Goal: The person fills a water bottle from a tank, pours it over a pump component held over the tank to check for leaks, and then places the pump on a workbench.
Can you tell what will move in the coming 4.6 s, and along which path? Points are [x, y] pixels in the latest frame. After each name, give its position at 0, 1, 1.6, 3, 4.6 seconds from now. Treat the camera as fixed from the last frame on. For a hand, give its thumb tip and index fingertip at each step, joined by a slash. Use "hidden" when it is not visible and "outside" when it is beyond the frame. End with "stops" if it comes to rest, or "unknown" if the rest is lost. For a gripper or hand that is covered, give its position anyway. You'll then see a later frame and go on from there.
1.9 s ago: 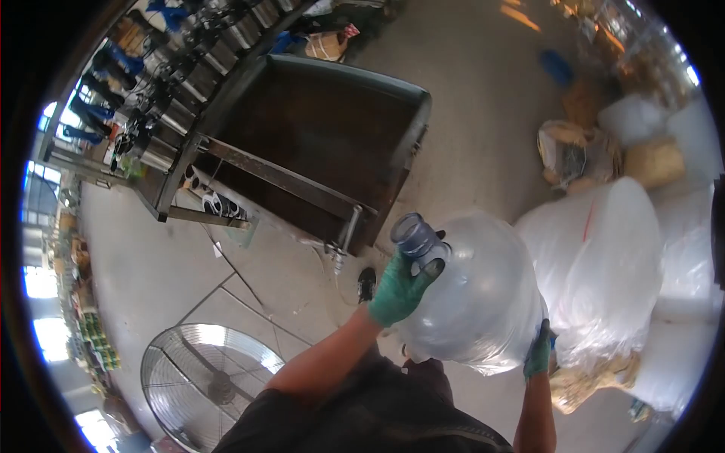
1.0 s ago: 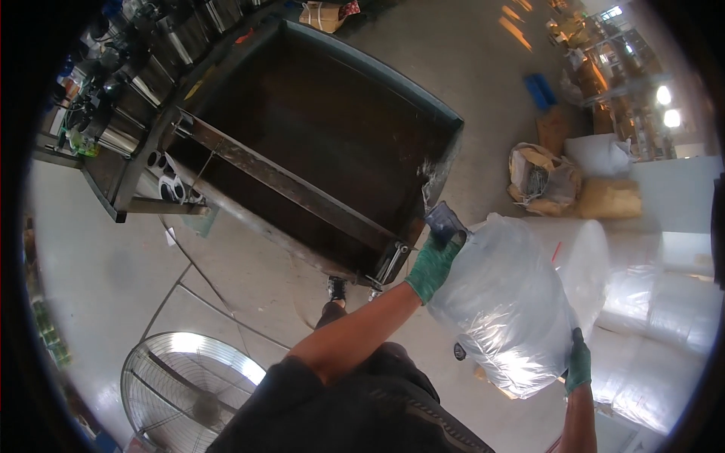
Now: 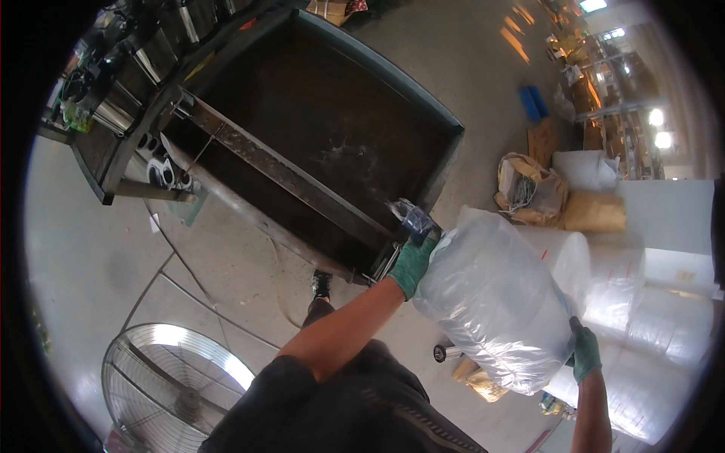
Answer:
large plastic-wrapped water jug: [492, 298] [496, 299] [493, 293] [500, 288] [503, 284]
left hand: [437, 232]/[441, 232] [438, 235]/[444, 238] [430, 225]/[438, 229] [427, 223]/[439, 230] [425, 221]/[437, 226]
right hand: [575, 317]/[569, 327] [577, 317]/[571, 327] [578, 313]/[573, 324] [586, 304]/[584, 318] [591, 300]/[591, 313]

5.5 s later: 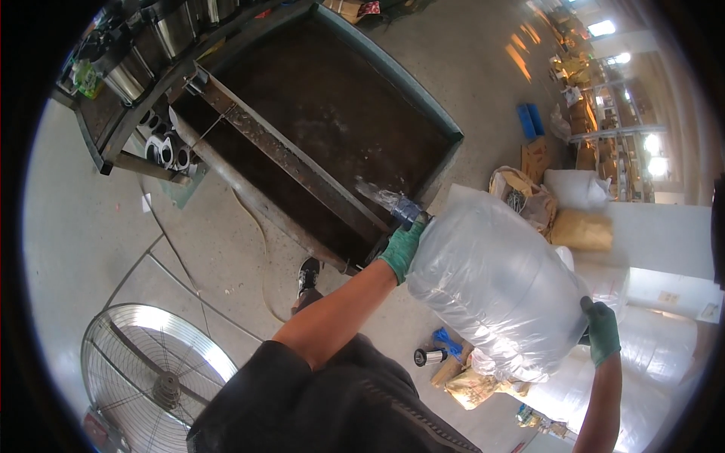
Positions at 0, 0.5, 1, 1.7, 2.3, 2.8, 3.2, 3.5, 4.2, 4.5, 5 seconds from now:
large plastic-wrapped water jug: [496, 281] [498, 282] [501, 282] [509, 275] [510, 272] [514, 262] [517, 260] [519, 257] [530, 233] [535, 224] [543, 214]
left hand: [422, 214]/[432, 223] [423, 215]/[434, 224] [425, 213]/[437, 224] [425, 210]/[441, 220] [423, 208]/[442, 215] [424, 204]/[444, 210] [424, 198]/[448, 204] [428, 193]/[454, 199] [436, 174]/[467, 176] unknown
right hand: [585, 299]/[582, 312] [588, 300]/[585, 314] [593, 297]/[590, 311] [610, 283]/[601, 300] [615, 275]/[608, 292] [627, 262]/[621, 281] [629, 257]/[623, 278] [640, 252]/[634, 274] [663, 209]/[656, 228] [668, 189]/[666, 204] [685, 174]/[680, 180]

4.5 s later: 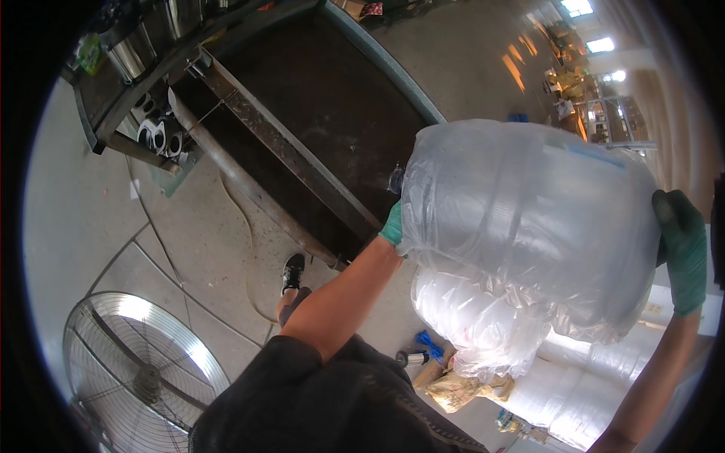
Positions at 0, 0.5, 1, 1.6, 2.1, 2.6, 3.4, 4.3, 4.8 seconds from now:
large plastic-wrapped water jug: [529, 224] [538, 214] [539, 208] [540, 204] [543, 205] [542, 212] [475, 293] [407, 407] [397, 391]
right hand: [657, 195]/[654, 210] [674, 181]/[669, 187] [677, 158]/[684, 195] [678, 141]/[691, 180] [681, 158]/[686, 189] [683, 191]/[678, 192] [498, 350]/[529, 331] [417, 422]/[416, 426] [407, 406]/[408, 413]

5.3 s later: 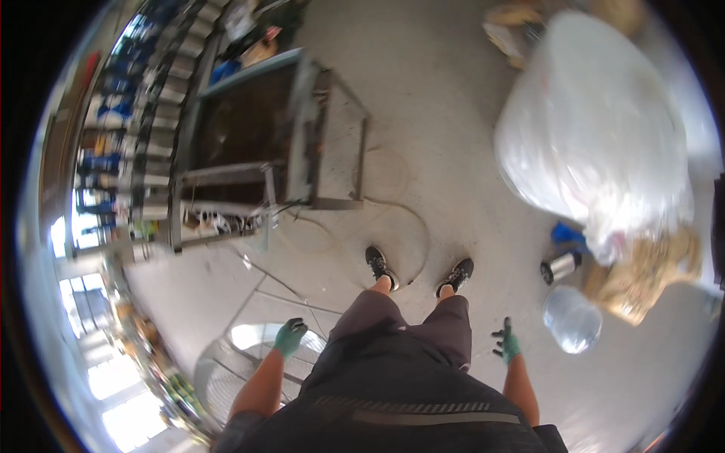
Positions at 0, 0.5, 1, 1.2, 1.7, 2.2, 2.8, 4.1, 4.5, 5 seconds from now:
steel and black pump: [151, 205] [151, 205] [151, 205] [151, 205] [151, 205] [151, 205] [150, 206] [276, 175] [278, 172] [271, 170]
left hand: [306, 327]/[302, 320] [293, 308]/[292, 303] [252, 316]/[252, 312] [229, 296]/[230, 292] [149, 235]/[152, 232] [129, 205]/[134, 202] [122, 203]/[131, 209] [146, 200]/[151, 197] [111, 201]/[110, 207] [98, 218]/[97, 216]
right hand: [507, 318]/[498, 331] [465, 259]/[467, 264] [418, 229]/[419, 236] [425, 257]/[428, 260] [344, 291]/[349, 293] [334, 252]/[338, 256] [244, 222]/[247, 226] [255, 170]/[262, 167] [249, 163]/[260, 163] [246, 163]/[254, 162]

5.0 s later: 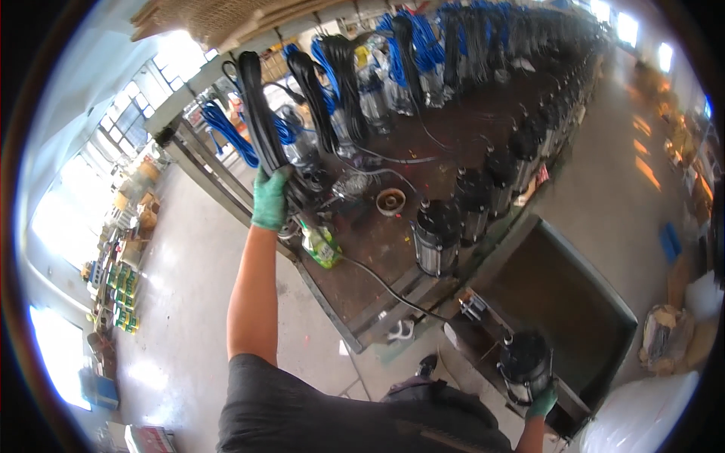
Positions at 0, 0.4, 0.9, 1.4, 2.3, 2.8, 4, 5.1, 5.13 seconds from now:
steel and black pump: [526, 367] [525, 372] [514, 364] [509, 368] [498, 352] [487, 344] [480, 341] [485, 345] [486, 345]
coiled black power cable: [270, 142] [358, 238] [391, 262] stops
metal socket wrench: hidden hidden hidden hidden [565, 434] [558, 415] [543, 396] [539, 388] [537, 388]
left hand: [286, 168]/[284, 158] [365, 261]/[365, 254] [495, 331]/[493, 328] [470, 328]/[465, 327] [485, 358]/[484, 330] [473, 345]/[473, 323] [467, 343]/[468, 319] [473, 347]/[475, 323] [474, 347]/[475, 324]
right hand: [556, 379]/[548, 373] [552, 383]/[548, 376] [555, 380]/[543, 381] [554, 382]/[548, 392] [561, 436]/[564, 442] [554, 426]/[558, 419] [543, 402]/[548, 393] [543, 395]/[534, 393] [541, 396]/[533, 394]

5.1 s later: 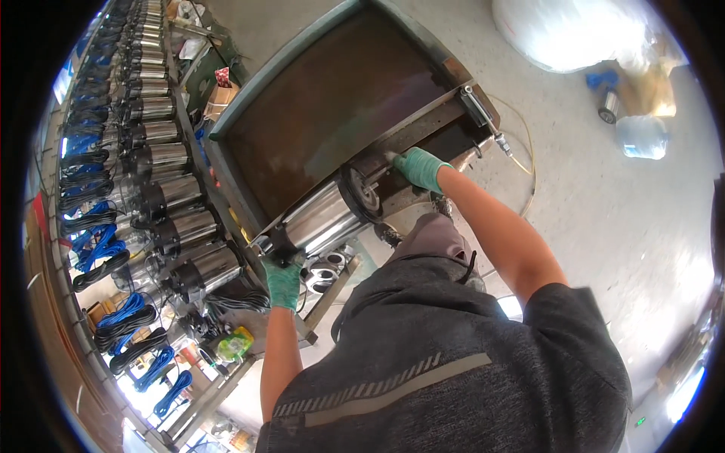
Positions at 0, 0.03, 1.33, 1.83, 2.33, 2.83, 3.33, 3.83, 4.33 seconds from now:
right hand: [396, 162]/[397, 168] [398, 163]/[399, 168] [378, 157]/[385, 157] [401, 183]/[388, 168] [396, 173]/[384, 161] [387, 167]/[394, 163] [388, 176]/[386, 166] [380, 161]/[394, 171] [400, 172]/[387, 157]

